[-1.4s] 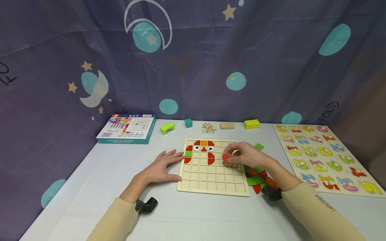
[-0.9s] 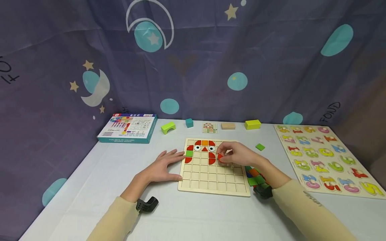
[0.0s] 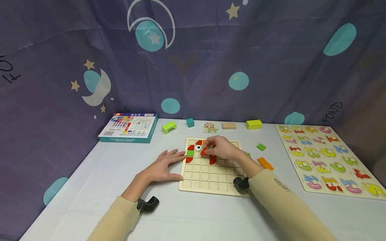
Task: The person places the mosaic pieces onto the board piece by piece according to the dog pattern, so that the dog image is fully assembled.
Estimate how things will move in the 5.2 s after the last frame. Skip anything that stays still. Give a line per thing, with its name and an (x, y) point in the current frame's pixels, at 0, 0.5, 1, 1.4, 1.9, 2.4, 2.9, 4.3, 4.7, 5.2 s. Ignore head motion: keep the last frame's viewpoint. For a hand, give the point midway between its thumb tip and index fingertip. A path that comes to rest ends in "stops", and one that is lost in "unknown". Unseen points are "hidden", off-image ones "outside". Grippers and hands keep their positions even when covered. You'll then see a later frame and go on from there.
red quarter-circle tile: (259, 189) (259, 189) (259, 189) (259, 189) (259, 189) (259, 189) (259, 190) (243, 176) (230, 168) (212, 162)
right hand: (209, 152) (203, 153) (202, 155) (207, 151) (234, 152) (256, 168) (263, 191) (246, 176) (233, 167) (216, 161)

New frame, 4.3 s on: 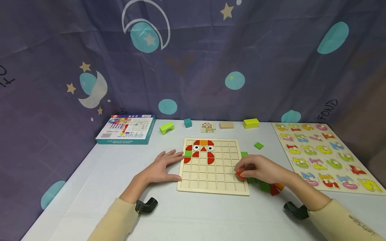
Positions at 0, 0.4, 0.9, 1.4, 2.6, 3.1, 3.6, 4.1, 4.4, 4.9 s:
red quarter-circle tile: (240, 175) (228, 167) (210, 162) (197, 160) stops
right hand: (243, 175) (231, 166) (213, 161) (202, 159) (203, 160) (225, 157) (251, 167) (256, 173) stops

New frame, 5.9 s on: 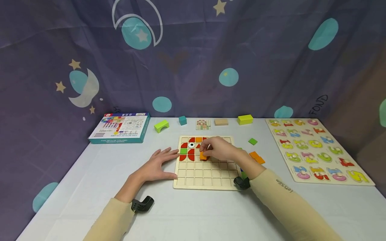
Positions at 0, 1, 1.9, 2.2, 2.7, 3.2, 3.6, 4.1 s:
green square tile: (253, 164) (253, 164) (253, 164) (253, 164) (254, 164) (242, 159) (216, 159) (200, 163)
right hand: (208, 154) (204, 155) (249, 151) (256, 158) (257, 166) (246, 158) (221, 158) (204, 162)

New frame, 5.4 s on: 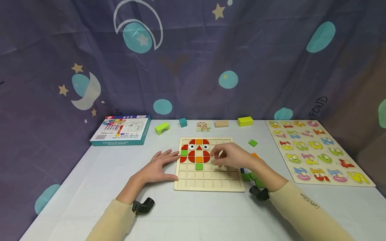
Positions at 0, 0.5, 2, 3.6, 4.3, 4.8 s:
green square tile: (254, 176) (254, 176) (251, 173) (199, 174) stops
right hand: (218, 162) (244, 169) (253, 173) (203, 175) (233, 170) (249, 178)

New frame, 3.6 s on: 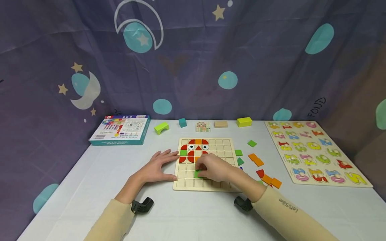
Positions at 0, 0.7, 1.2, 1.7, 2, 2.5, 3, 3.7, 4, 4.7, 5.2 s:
green square tile: (245, 177) (245, 177) (245, 177) (245, 178) (246, 178) (244, 177) (219, 174) (199, 180) (199, 183) stops
right hand: (202, 175) (232, 170) (248, 178) (248, 181) (249, 181) (246, 174) (224, 172) (202, 178) (202, 181) (212, 178) (242, 164)

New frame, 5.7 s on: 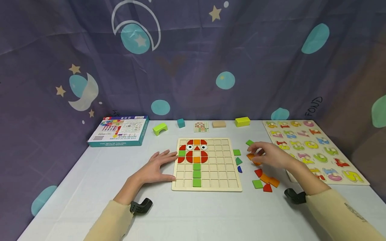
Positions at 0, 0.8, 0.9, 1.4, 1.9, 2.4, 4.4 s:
orange square tile: (250, 157) (251, 156) (250, 155) (234, 156) (212, 163) (205, 167) (205, 167)
right hand: (255, 157) (254, 156) (254, 155) (240, 155) (217, 162) (210, 166) (257, 163)

